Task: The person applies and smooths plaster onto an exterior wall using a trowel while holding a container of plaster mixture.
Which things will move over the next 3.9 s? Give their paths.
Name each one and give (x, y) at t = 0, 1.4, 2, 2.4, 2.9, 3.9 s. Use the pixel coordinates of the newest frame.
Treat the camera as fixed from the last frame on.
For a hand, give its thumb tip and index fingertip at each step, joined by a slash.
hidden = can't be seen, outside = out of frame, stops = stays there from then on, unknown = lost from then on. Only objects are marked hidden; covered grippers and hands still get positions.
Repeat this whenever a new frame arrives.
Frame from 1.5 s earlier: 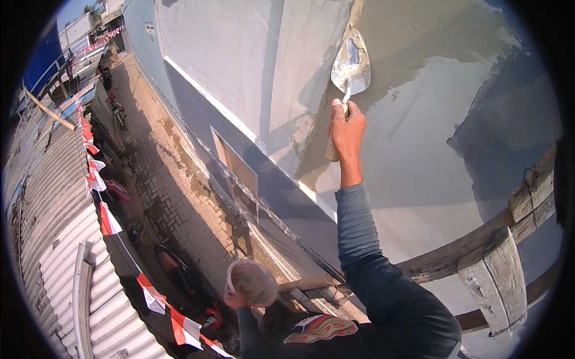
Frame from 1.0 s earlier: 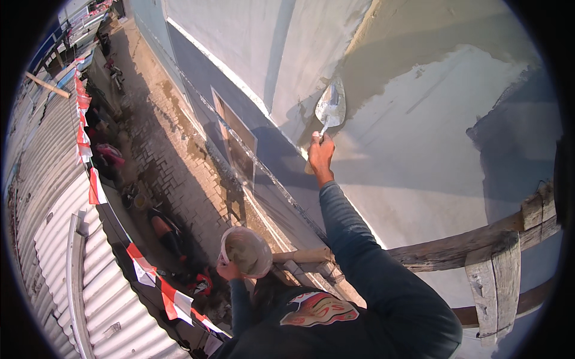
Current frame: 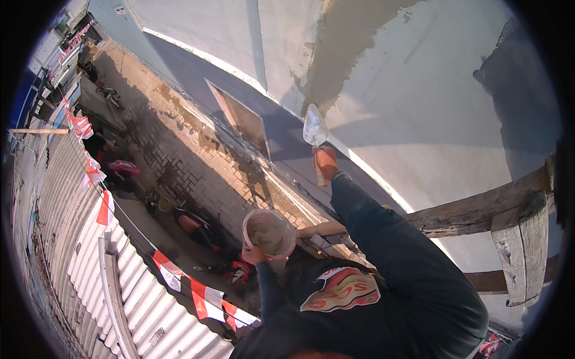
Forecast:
metal trowel with wooden handle: (315, 134) (282, 135) (309, 118) (312, 119) (305, 136) (292, 114)
small pink plastic bucket of plaster: (270, 234) (267, 244) (270, 242) (268, 247) stops
left hand: (255, 242)/(249, 235) (254, 256)/(246, 247) (259, 254)/(250, 244) (256, 258)/(248, 252) stops
right hand: (313, 148)/(314, 156) (278, 153)/(278, 156) (301, 134)/(302, 137) (303, 135)/(304, 137) (300, 149)/(301, 153) (290, 130)/(290, 132)

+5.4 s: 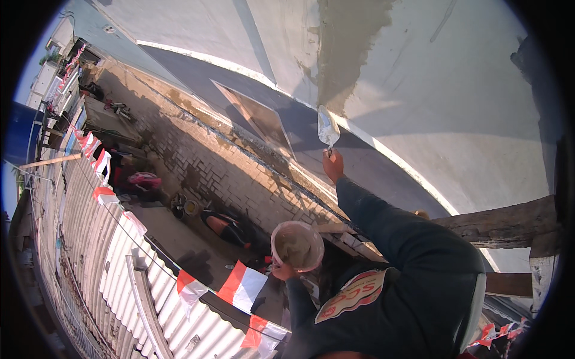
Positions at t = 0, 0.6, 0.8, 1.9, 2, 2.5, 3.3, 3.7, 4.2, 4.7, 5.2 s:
metal trowel with wooden handle: (329, 134) (327, 134) (328, 135) (341, 124) (344, 123) (346, 119) (374, 57) (340, 50) outside outside outside
small pink plastic bucket of plaster: (297, 246) (299, 246) (298, 246) (299, 243) (299, 242) (302, 240) (298, 235) (296, 235) (294, 245) (296, 238) (295, 238)
left hand: (285, 261)/(276, 253) (286, 260)/(277, 252) (286, 259)/(277, 251) (285, 256)/(278, 250) (285, 254)/(277, 248) (287, 252)/(280, 245) (283, 242)/(276, 235) (283, 241)/(275, 236) (284, 248)/(274, 245) (281, 250)/(276, 243) (280, 243)/(274, 242)
right hand: (324, 149)/(327, 153) (322, 148)/(325, 152) (324, 149)/(328, 153) (341, 144)/(346, 141) (346, 141)/(351, 137) (354, 134)/(358, 129) (358, 95)/(363, 90) (334, 86)/(334, 84) (342, 22)/(342, 32) (339, 22)/(341, 41) (349, 34)/(348, 56)

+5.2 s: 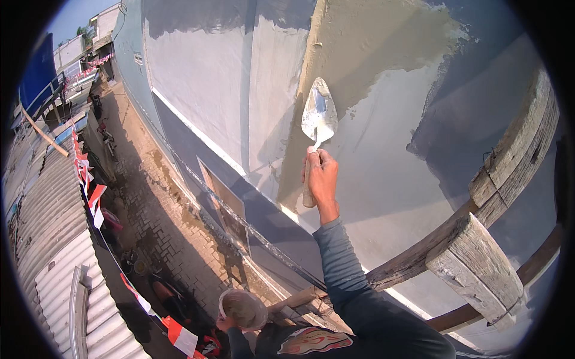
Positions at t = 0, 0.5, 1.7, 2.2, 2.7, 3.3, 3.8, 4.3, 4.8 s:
metal trowel with wooden handle: (319, 124) (339, 13) (304, 183) (304, 211) (297, 214) (297, 212) (301, 201) (291, 206) (296, 212)
left hand: (228, 312)/(222, 309) (236, 308)/(228, 313) (232, 316)/(227, 309) (231, 316)/(226, 310) (232, 316)/(227, 310) (228, 323)/(222, 317) (227, 323)/(223, 317) (232, 324)/(224, 316) (226, 330)/(218, 324)
right hand: (311, 148)/(308, 162) (336, 27)/(331, 40) (299, 200)/(297, 207) (298, 228)/(303, 229) (299, 227)/(301, 226) (298, 221)/(301, 219) (307, 209)/(312, 211) (296, 219)/(299, 216) (297, 224)/(300, 223)

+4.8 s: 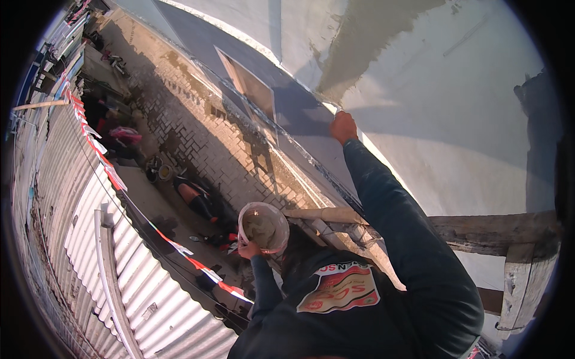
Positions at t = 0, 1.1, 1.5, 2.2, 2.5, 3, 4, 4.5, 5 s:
metal trowel with wooden handle: (332, 106) (324, 114) (337, 113) (331, 119) (319, 119) (320, 106) (420, 60) hidden hidden
small pink plastic bucket of plaster: (263, 228) (265, 229) (265, 227) (268, 225) (265, 228) (265, 213) (272, 255) (291, 237) (269, 212)
left hand: (249, 240)/(241, 234) (252, 240)/(244, 232) (250, 236)/(243, 231) (254, 238)/(245, 229) (250, 239)/(245, 232) (249, 222)/(241, 214) (226, 262)/(228, 242) (247, 240)/(251, 223) (235, 210)/(238, 205)
right hand: (334, 120)/(336, 119) (323, 126)/(327, 128) (335, 124)/(341, 124) (329, 131)/(333, 130) (320, 133)/(327, 133) (319, 116)/(326, 118) (393, 152)/(373, 149) unknown

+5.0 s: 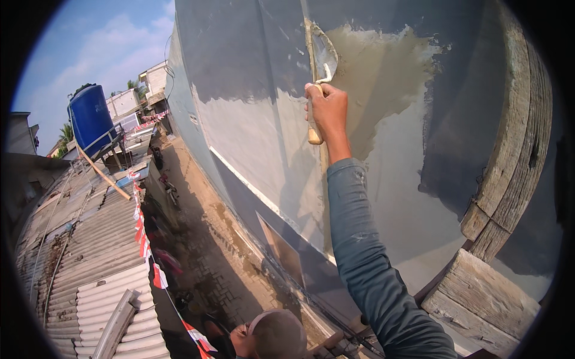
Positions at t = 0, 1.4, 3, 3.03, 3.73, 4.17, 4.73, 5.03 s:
metal trowel with wooden handle: (323, 66) (391, 95) (426, 84) (431, 87) (390, 107) (356, 147) (357, 127) (348, 187)
left hand: (249, 330)/(252, 326) (255, 342)/(254, 337) (255, 340)/(255, 341) (255, 340)/(255, 341) (256, 337)/(258, 335) (259, 338)/(261, 339) (262, 339)/(262, 341) (262, 342)/(259, 346)
right hand: (308, 87)/(307, 96) (361, 118)/(356, 124) (404, 106)/(396, 108) (404, 106)/(394, 107) (394, 136)/(382, 135) (351, 172)/(350, 180) (361, 149)/(355, 154) (350, 209)/(348, 212)

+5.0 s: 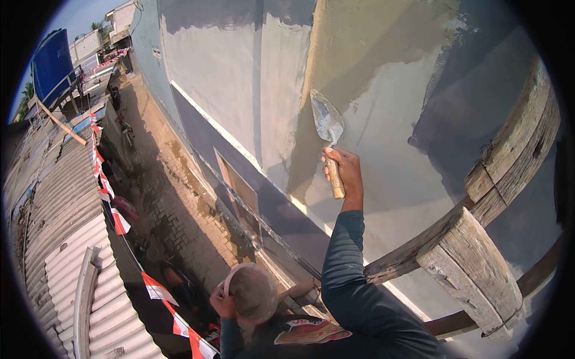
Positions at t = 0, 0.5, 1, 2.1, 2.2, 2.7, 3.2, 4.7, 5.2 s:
metal trowel with wooden handle: (329, 127) (321, 180) (335, 123) (333, 134) (346, 126) (333, 171) (348, 169) (327, 180) (350, 117)
left hand: (229, 292)/(226, 296) (228, 293)/(227, 286) (229, 296)/(227, 295) (230, 297)/(228, 286) (229, 296)/(227, 285) (230, 296)/(227, 284) (225, 297)/(225, 287) stops
right hand: (329, 149)/(325, 152) (319, 195)/(325, 199) (329, 154)/(332, 161) (327, 162)/(329, 168) (329, 161)/(331, 169) (333, 192)/(338, 195) (349, 185)/(352, 193) (331, 192)/(332, 196) (337, 148)/(339, 152)

